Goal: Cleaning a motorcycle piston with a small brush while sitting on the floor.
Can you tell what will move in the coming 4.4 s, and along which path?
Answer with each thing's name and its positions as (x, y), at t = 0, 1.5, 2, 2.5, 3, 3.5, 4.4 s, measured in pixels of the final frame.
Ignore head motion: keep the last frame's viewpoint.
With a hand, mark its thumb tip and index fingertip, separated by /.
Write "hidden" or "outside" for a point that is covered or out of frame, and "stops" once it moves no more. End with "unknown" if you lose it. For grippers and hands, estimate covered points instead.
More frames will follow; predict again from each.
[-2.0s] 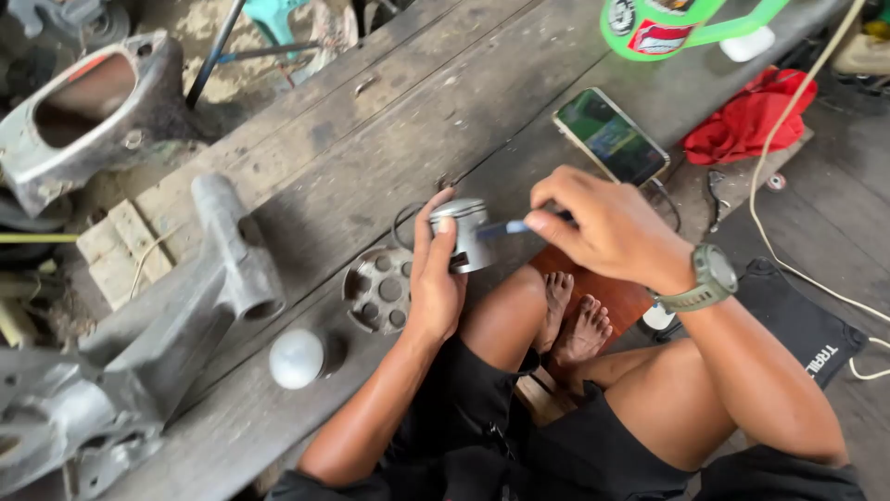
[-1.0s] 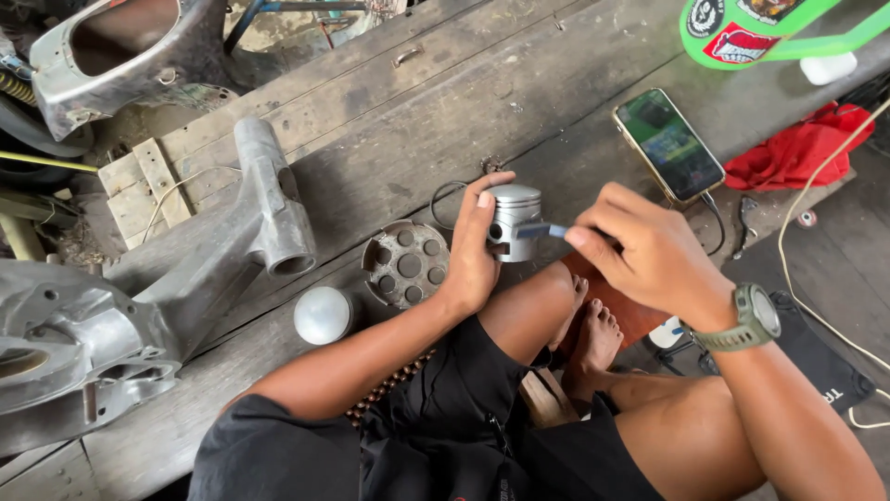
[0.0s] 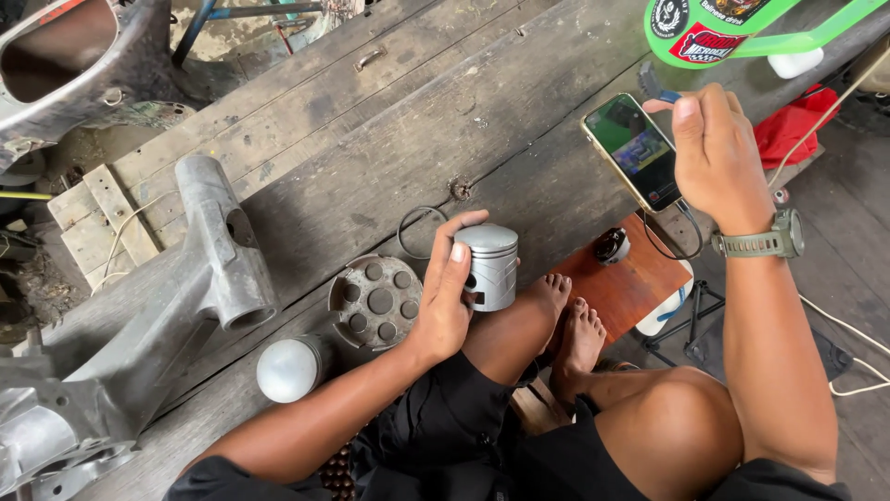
small blue-handled brush: (662, 93) (647, 121) (692, 121) (724, 126) (732, 147) (677, 135) (560, 246)
right hand: (681, 102)/(688, 124) (666, 128)/(681, 154) (713, 129)/(724, 161) (745, 135)/(746, 171) (749, 155)/(755, 197) (693, 145)/(701, 171) (585, 250)/(599, 248)

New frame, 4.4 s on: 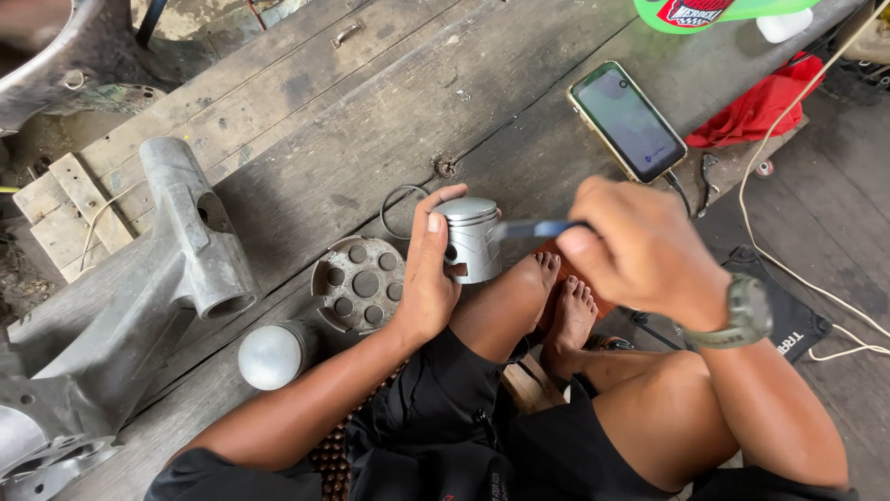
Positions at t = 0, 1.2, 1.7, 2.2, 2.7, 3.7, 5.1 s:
small blue-handled brush: (544, 228) (526, 217) (507, 238) (528, 227) (517, 247) (519, 248) (523, 259)
right hand: (569, 232)/(583, 229) (549, 221)/(541, 209) (535, 236)/(521, 227) (553, 225)/(542, 218) (542, 249)/(531, 236) (540, 250)/(532, 238) (545, 259)/(540, 247)

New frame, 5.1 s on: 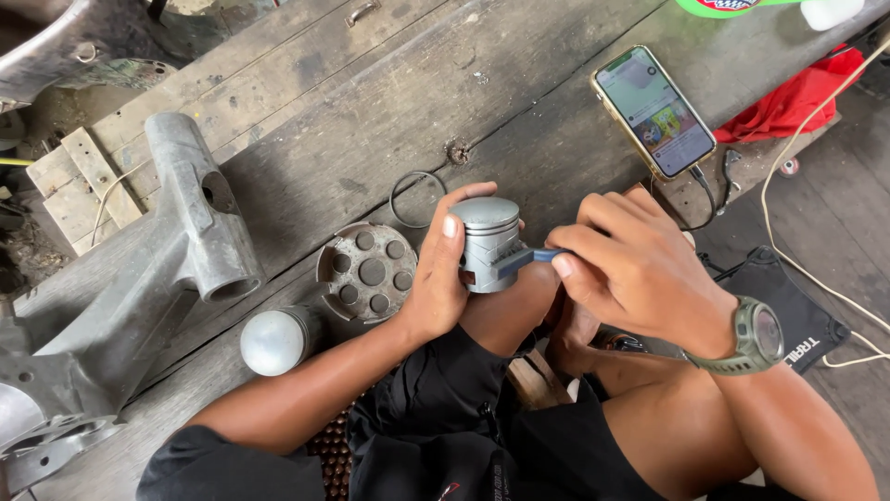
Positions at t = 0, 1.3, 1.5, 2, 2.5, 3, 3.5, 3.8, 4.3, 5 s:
small blue-handled brush: (538, 256) (710, 81) (678, 142) (537, 254) (551, 233) (549, 246) (561, 228) (550, 246) stops
right hand: (561, 256)/(555, 244) (733, 96)/(716, 90) (703, 143)/(693, 157) (558, 251)/(567, 246) (575, 230)/(581, 229) (569, 250)/(571, 227) (578, 228)/(586, 213) (566, 246)/(576, 236) (574, 243)/(582, 234) (572, 239)/(581, 229)

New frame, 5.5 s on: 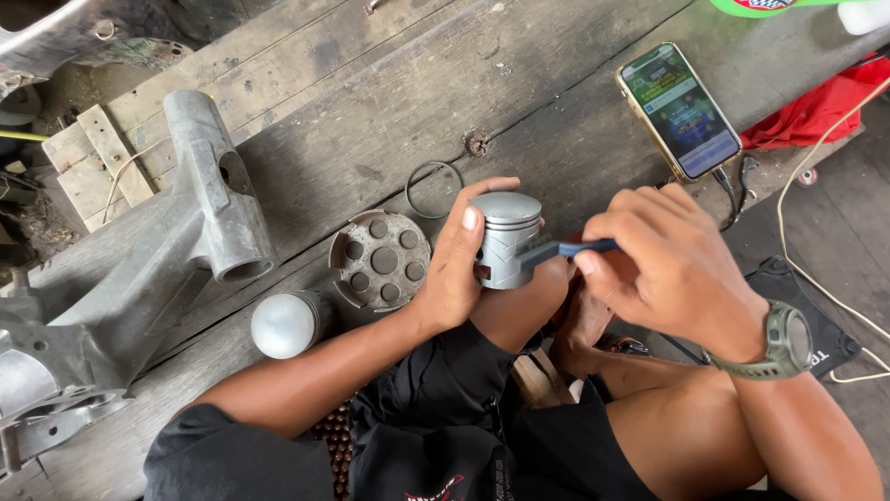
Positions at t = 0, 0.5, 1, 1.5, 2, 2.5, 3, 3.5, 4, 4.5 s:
small blue-handled brush: (567, 249) (577, 239) (568, 250) (573, 239) (564, 256) (572, 242) (575, 243) (713, 65) (675, 53) (685, 47)
right hand: (582, 253)/(594, 239) (596, 241)/(606, 232) (585, 259)/(592, 238) (591, 243)/(599, 229) (580, 263)/(589, 246) (591, 247)/(598, 231) (588, 246)/(604, 238) (690, 95)/(732, 64) (648, 125)/(704, 72) (644, 121)/(713, 66)

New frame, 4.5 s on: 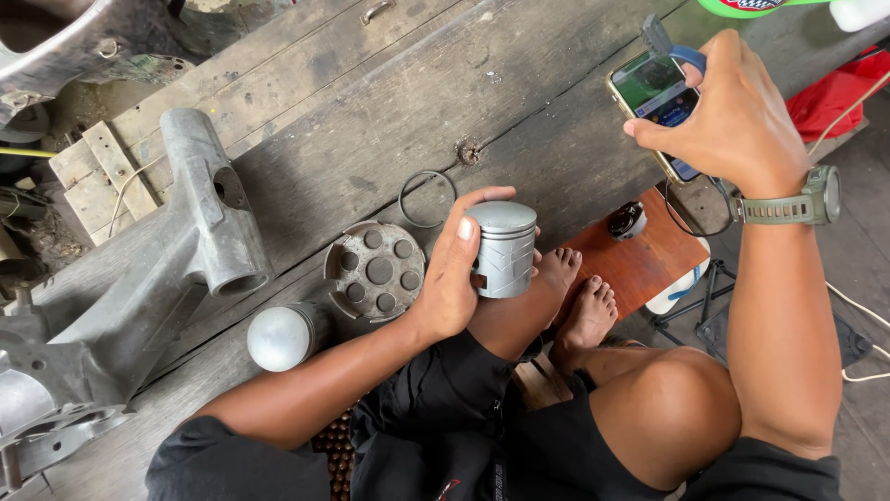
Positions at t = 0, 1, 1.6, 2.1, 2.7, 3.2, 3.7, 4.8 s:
small blue-handled brush: (677, 52) (679, 63) (568, 213) (548, 246) (563, 234) (699, 76) (684, 57) (672, 36)
right hand: (639, 125)/(705, 70) (641, 126)/(700, 77) (578, 205)/(606, 203) (554, 242)/(581, 234) (569, 230)/(601, 223) (664, 119)/(728, 80) (645, 115)/(708, 76) (640, 93)/(697, 46)

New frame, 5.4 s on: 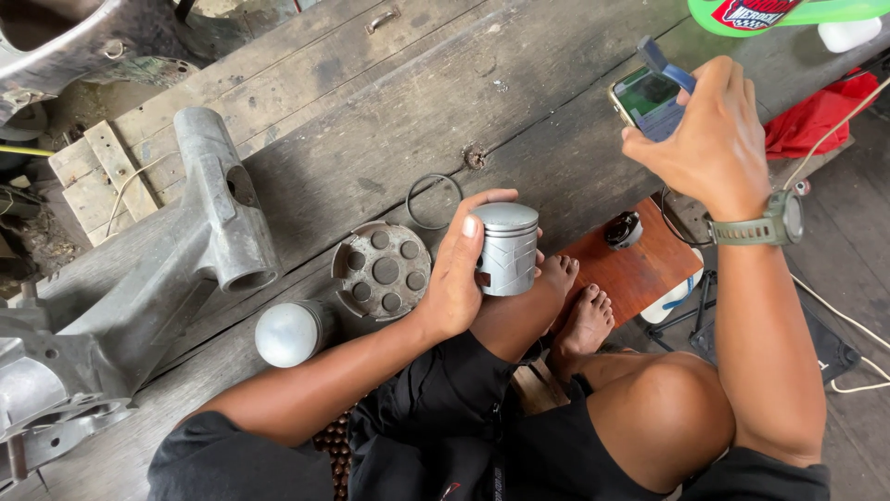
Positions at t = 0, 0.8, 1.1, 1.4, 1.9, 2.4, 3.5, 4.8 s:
small blue-handled brush: (669, 70) (676, 64) (680, 59) (671, 61) (680, 67) (689, 67) (684, 71) (545, 268)
right hand: (635, 126)/(699, 91) (639, 128)/(706, 88) (637, 112)/(706, 86) (638, 113)/(698, 82) (641, 126)/(706, 95) (641, 132)/(710, 96) (635, 141)/(708, 95) (543, 277)/(574, 269)

